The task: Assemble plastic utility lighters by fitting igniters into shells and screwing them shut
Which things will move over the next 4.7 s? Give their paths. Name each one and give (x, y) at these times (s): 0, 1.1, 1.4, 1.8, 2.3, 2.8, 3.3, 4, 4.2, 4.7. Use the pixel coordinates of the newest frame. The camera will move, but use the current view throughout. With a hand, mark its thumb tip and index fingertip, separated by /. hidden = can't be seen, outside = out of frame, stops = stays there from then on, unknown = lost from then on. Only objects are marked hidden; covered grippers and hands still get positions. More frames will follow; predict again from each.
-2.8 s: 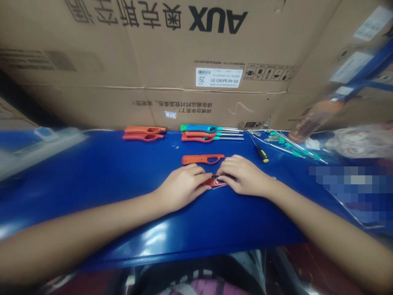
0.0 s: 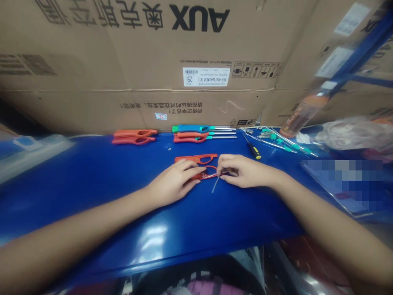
left hand: (199, 180)/(207, 172) (200, 182)/(208, 179) (200, 183)/(208, 180) (200, 182)/(208, 180) (200, 182)/(207, 180) (200, 181)/(208, 179) (200, 181)/(208, 178) (199, 181)/(210, 177) stops
right hand: (225, 177)/(220, 179) (218, 177)/(214, 178) (218, 177)/(214, 179) (219, 178)/(213, 178) (219, 178)/(213, 178) (219, 177)/(214, 177) (219, 177)/(216, 178) (219, 176)/(212, 177) (219, 176)/(212, 177) (218, 176)/(214, 175)

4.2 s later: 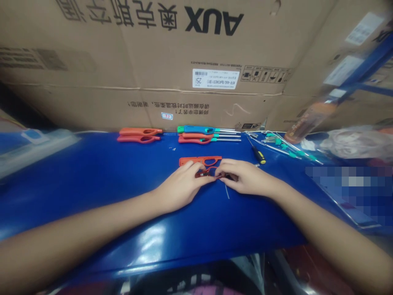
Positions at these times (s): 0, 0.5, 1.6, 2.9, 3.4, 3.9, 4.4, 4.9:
small clear gas tank: hidden hidden hidden hidden hidden hidden (252, 133) (239, 153)
left hand: (204, 182)/(216, 180) (204, 183)/(217, 178) (206, 186)/(213, 182) (204, 182)/(213, 180) (204, 182)/(212, 179) (203, 180)/(211, 178) (200, 178)/(210, 175) (198, 176)/(207, 170)
right hand: (224, 179)/(217, 179) (223, 178)/(219, 178) (224, 178)/(227, 184) (274, 144)/(268, 139) (268, 142)/(265, 143) (263, 142)/(264, 143) (254, 137)/(255, 134) (240, 155)/(237, 152)

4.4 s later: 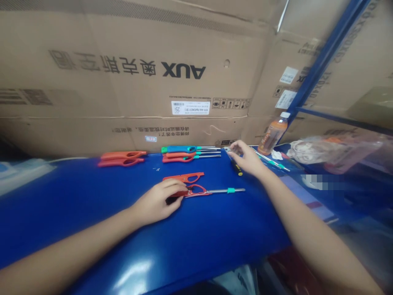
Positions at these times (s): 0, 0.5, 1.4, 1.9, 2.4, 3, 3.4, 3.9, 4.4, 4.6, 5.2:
orange lighter shell with metal nozzle: (193, 192) (193, 192) (193, 192) (193, 192) (193, 192) (193, 192) (193, 192) (192, 193) (189, 197) (188, 199) (189, 201)
green plastic trigger: hidden hidden (253, 151) (222, 172) (220, 175) (220, 174) (222, 171) (218, 172) (198, 187) (192, 194) (191, 196)
small clear gas tank: (228, 150) (220, 168) (233, 164) stops
left hand: (181, 196)/(191, 193) (180, 195)/(188, 188) (181, 195)/(189, 191) (182, 197)/(191, 192) (182, 196)/(191, 192) (183, 196)/(192, 191) (183, 197)/(191, 192) (184, 200)/(188, 188) (178, 202)/(184, 195) (180, 204)/(185, 197) (184, 207)/(186, 198)
right hand: (229, 153)/(229, 151) (220, 171)/(217, 167) (252, 150)/(253, 150) (223, 166)/(228, 171) (220, 171)/(227, 177) (219, 175)/(221, 174) (224, 174)/(216, 172) (218, 174)/(220, 171) (205, 186)/(204, 190) (199, 194)/(198, 198) (198, 198)/(197, 202)

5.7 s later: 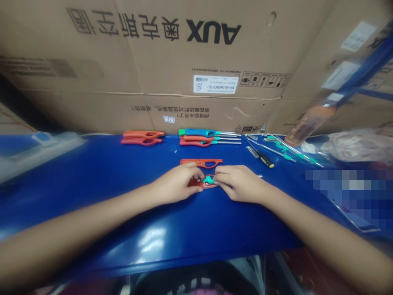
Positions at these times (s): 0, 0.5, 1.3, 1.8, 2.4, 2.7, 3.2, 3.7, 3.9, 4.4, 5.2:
orange lighter shell with metal nozzle: (206, 184) (206, 183) (205, 189) (206, 191) (204, 192) (205, 193) (205, 181) (205, 182) (205, 181) (208, 184) (205, 185)
green plastic trigger: (209, 179) (208, 179) (208, 186) (209, 188) (208, 190) (208, 191) (208, 184) (208, 185) (208, 184) (209, 186) (208, 182)
left hand: (200, 189)/(203, 182) (200, 190)/(203, 182) (208, 180)/(209, 181) (207, 183)/(209, 183) (208, 185)/(209, 186) (208, 186)/(209, 186) (206, 181)/(209, 176) (205, 183)/(211, 177) (207, 183)/(212, 176) (207, 182)/(212, 177) (187, 190)/(196, 187)
right hand: (218, 182)/(217, 186) (220, 183)/(218, 187) (216, 187)/(218, 190) (216, 189)/(219, 192) (214, 192)/(217, 194) (215, 194)/(216, 194) (215, 188)/(211, 171) (212, 187)/(207, 176) (212, 186)/(209, 176) (218, 184)/(219, 180) (249, 154)/(252, 150)

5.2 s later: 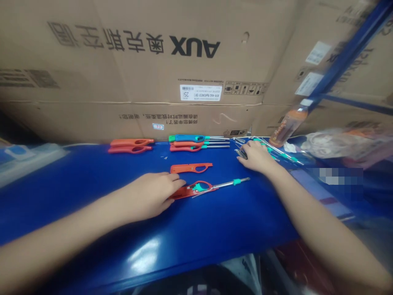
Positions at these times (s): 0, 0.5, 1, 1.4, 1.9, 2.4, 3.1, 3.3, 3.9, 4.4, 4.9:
orange lighter shell with metal nozzle: (195, 190) (204, 189) (196, 190) stops
green plastic trigger: (198, 188) (208, 187) (205, 187) (203, 187) stops
small clear gas tank: (240, 153) (212, 154) (181, 180) (184, 182) (188, 182) (187, 186) stops
left hand: (177, 197)/(187, 193) (205, 172)/(208, 164) (191, 181)/(189, 185) (188, 185)/(190, 185) (190, 184)/(196, 183) (190, 188)/(196, 184) (191, 191)/(198, 187) stops
right hand: (238, 157)/(240, 154) (212, 160)/(217, 159) (209, 197)/(205, 193) (206, 188)/(209, 190) (202, 184)/(201, 184) (202, 187)/(202, 188) (201, 187)/(202, 190) (202, 188)/(202, 191) (201, 188)/(201, 192) (200, 183)/(201, 187) (199, 185)/(201, 189)

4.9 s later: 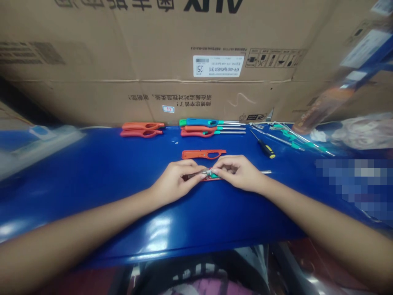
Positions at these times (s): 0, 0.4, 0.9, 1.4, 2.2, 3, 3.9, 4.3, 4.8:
left hand: (205, 176)/(210, 173) (204, 175)/(210, 170) (205, 175)/(210, 170) (196, 179)/(202, 172) (192, 175)/(196, 175) (194, 177)/(197, 176) (194, 177)/(197, 176) (194, 177)/(197, 175) (190, 159)/(194, 153)
right hand: (212, 171)/(214, 175) (211, 170)/(212, 173) (214, 168)/(214, 171) (221, 180)/(211, 171) (222, 177)/(221, 176) (223, 175)/(223, 175) (220, 182)/(207, 170) (222, 179)/(207, 162) (228, 173)/(231, 174)

